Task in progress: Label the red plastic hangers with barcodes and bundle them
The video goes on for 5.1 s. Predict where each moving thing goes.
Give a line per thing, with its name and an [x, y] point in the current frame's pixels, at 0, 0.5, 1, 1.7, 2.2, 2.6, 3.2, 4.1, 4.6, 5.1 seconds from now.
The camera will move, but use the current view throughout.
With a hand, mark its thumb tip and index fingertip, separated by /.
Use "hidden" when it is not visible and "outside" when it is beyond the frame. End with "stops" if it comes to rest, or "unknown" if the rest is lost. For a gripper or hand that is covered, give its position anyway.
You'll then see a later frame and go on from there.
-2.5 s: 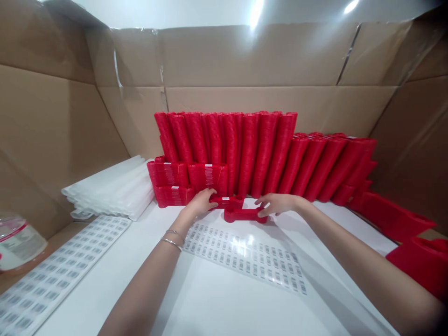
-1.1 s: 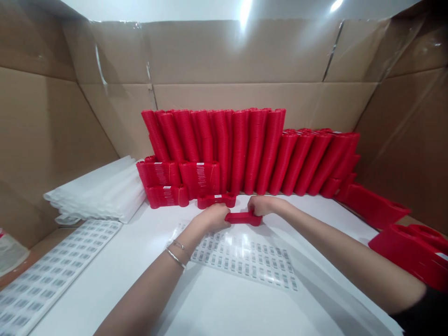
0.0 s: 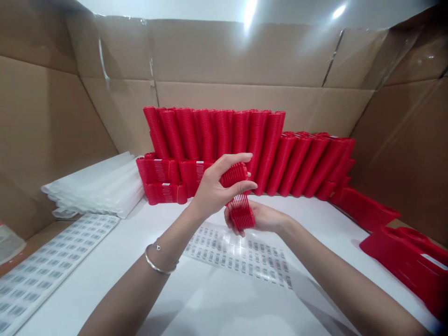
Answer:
bunch of red plastic hangers: [238, 196] [266, 206] [268, 208] [260, 223] [256, 225] [259, 223] [256, 222] [255, 223] [257, 218] [252, 224]
small barcode sticker sheet: [235, 254] [235, 254] [203, 252] [193, 254] [190, 257] [194, 255] [192, 252] [188, 246] [202, 227] [206, 228]
left hand: [254, 185]/[251, 160] [235, 179]/[239, 172] [232, 244]/[235, 234] [249, 249]/[250, 236] [235, 230]/[241, 232] [249, 238]/[251, 226] [243, 234]/[241, 225] [243, 230]/[249, 231] [241, 227]/[242, 230] [257, 226]/[255, 231]
right hand: [233, 220]/[231, 222] [265, 232]/[255, 223] [269, 228]/[262, 224] [268, 244]/[257, 238] [269, 249]/[253, 243] [270, 248]/[265, 251] [267, 244]/[258, 245] [262, 246]/[257, 249] [263, 241]/[255, 238] [268, 245]/[262, 246]

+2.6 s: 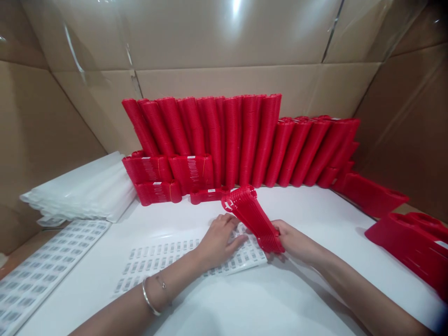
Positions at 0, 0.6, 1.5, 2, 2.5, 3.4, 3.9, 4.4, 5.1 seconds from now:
bunch of red plastic hangers: [255, 219] [252, 219] [250, 220] [253, 215] [248, 220] [247, 227] [252, 216] [250, 226] [250, 230]
small barcode sticker sheet: [186, 259] [184, 256] [177, 251] [192, 229] [197, 229] [197, 229] [197, 229] [197, 229] [193, 237]
barcode sticker: hidden hidden hidden hidden [255, 228] [247, 224] [251, 225] [252, 247] [254, 250]
left hand: [245, 236]/[247, 224] [239, 232]/[237, 222] [238, 228]/[244, 229] [236, 225]/[238, 229] [252, 224]/[251, 230] [247, 220]/[240, 221] [230, 211]/[240, 201] [234, 230]/[242, 230] [240, 237]/[240, 231]
right hand: [268, 246]/[263, 250] [264, 242]/[255, 243] [258, 245]/[253, 249] [260, 239]/[252, 236] [266, 242]/[260, 243] [266, 247]/[257, 248] [275, 241]/[254, 229] [279, 244]/[259, 235] [280, 243]/[260, 236]

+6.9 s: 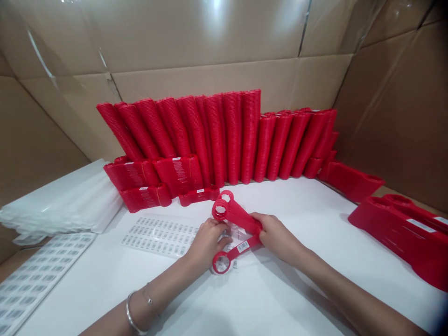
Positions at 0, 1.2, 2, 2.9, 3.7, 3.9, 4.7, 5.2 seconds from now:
bunch of red plastic hangers: [239, 227] [239, 228] [236, 232] [239, 221] [237, 223] [236, 229] [251, 218] [262, 207]
small barcode sticker sheet: [179, 240] [183, 228] [183, 228] [182, 226] [177, 245] [176, 247] [186, 237] [201, 231]
barcode sticker: [243, 246] [236, 246] [234, 251] hidden hidden hidden hidden hidden
barcode sticker: hidden [241, 225] [236, 223] [242, 240] [248, 239] [252, 245] hidden hidden
left hand: [229, 239]/[232, 237] [239, 221]/[239, 226] [230, 213]/[227, 201] [208, 215]/[212, 212] [213, 230]/[212, 227] [213, 229]/[212, 229] [203, 224]/[196, 222] [197, 229]/[191, 223]
right hand: [266, 237]/[245, 229] [262, 239]/[248, 234] [259, 243]/[244, 240] [261, 233]/[239, 220] [242, 238]/[230, 228] [243, 241]/[228, 229] [256, 227]/[238, 214] [262, 218]/[248, 207]

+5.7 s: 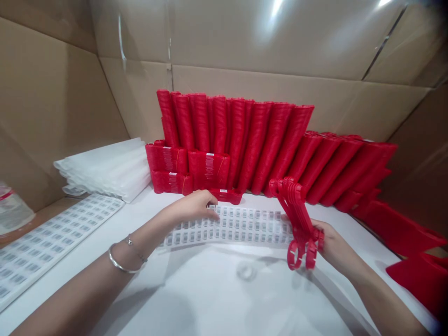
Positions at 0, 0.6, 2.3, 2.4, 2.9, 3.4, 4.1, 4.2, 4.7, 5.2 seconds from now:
bunch of red plastic hangers: [300, 224] [309, 212] [253, 242] [258, 233] [259, 238] [264, 238] [262, 243] [260, 244] [266, 227] [269, 223]
small barcode sticker sheet: [231, 227] [244, 213] hidden [191, 230] stops
barcode sticker: hidden hidden [266, 262] [267, 252] [254, 259] [256, 260] [251, 262] [253, 264] [261, 252] hidden
barcode sticker: hidden hidden hidden hidden [271, 241] [267, 241] [259, 234] [258, 235] [269, 228] [277, 232]
left hand: [219, 219]/[209, 215] [205, 210]/[201, 207] unknown
right hand: [298, 231]/[282, 217] [304, 227]/[292, 214] [262, 257]/[244, 242] [268, 254]/[250, 240] [286, 259]/[267, 249] [286, 258]/[272, 251] [283, 262]/[262, 249] [283, 262]/[261, 247] [287, 245]/[267, 215] [288, 241]/[272, 214]

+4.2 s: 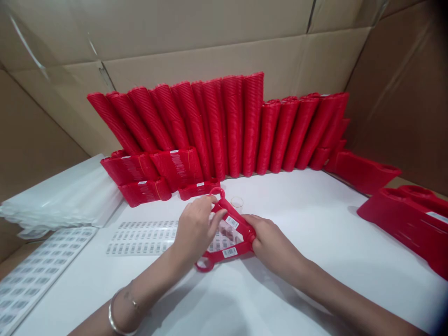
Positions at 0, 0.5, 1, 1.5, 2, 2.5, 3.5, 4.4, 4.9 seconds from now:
bunch of red plastic hangers: [232, 231] [233, 213] [238, 208] [236, 208] [228, 230] [228, 228] [230, 246] [230, 245] [229, 249]
barcode sticker: [230, 252] [235, 239] hidden hidden hidden hidden hidden hidden hidden
barcode sticker: [232, 222] [239, 212] [247, 213] [239, 220] hidden hidden hidden hidden hidden
left hand: [224, 211]/[218, 206] [207, 200]/[203, 196] [213, 208]/[209, 198] [206, 219]/[215, 194] [230, 276]/[236, 280] [222, 226]/[226, 240] [208, 212]/[213, 212] [233, 222]/[232, 229] [227, 219]/[223, 223]
right hand: [257, 241]/[236, 233] [259, 223]/[235, 200] [259, 219]/[238, 198] [264, 220]/[241, 195] [248, 227]/[225, 211] [250, 225]/[229, 209] [246, 243]/[232, 241] [248, 243]/[227, 233] [250, 248]/[235, 247]

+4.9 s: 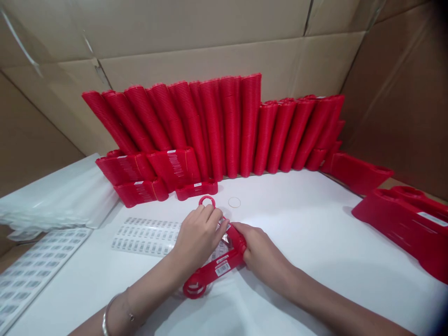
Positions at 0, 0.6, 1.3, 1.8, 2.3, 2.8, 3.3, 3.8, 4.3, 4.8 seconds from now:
bunch of red plastic hangers: [225, 250] [225, 234] [219, 250] [222, 245] [224, 247] [225, 248] stops
barcode sticker: [226, 226] [227, 221] [217, 251] [219, 243] [218, 245] [218, 246] hidden hidden hidden hidden
left hand: [224, 220]/[220, 224] [203, 207]/[212, 194] [207, 228]/[211, 229] [223, 220]/[218, 227] [226, 216]/[223, 224] [223, 219]/[222, 227] [222, 222]/[228, 226] [226, 222]/[229, 231] [226, 218]/[225, 226] [225, 220]/[224, 228]
right hand: [247, 248]/[231, 248] [252, 241]/[228, 223] [245, 249]/[218, 231] [247, 247]/[223, 228] [245, 245]/[221, 228] [243, 245]/[221, 228] [246, 246]/[224, 232] [243, 241]/[225, 231] [245, 244]/[224, 230] [245, 244]/[224, 228]

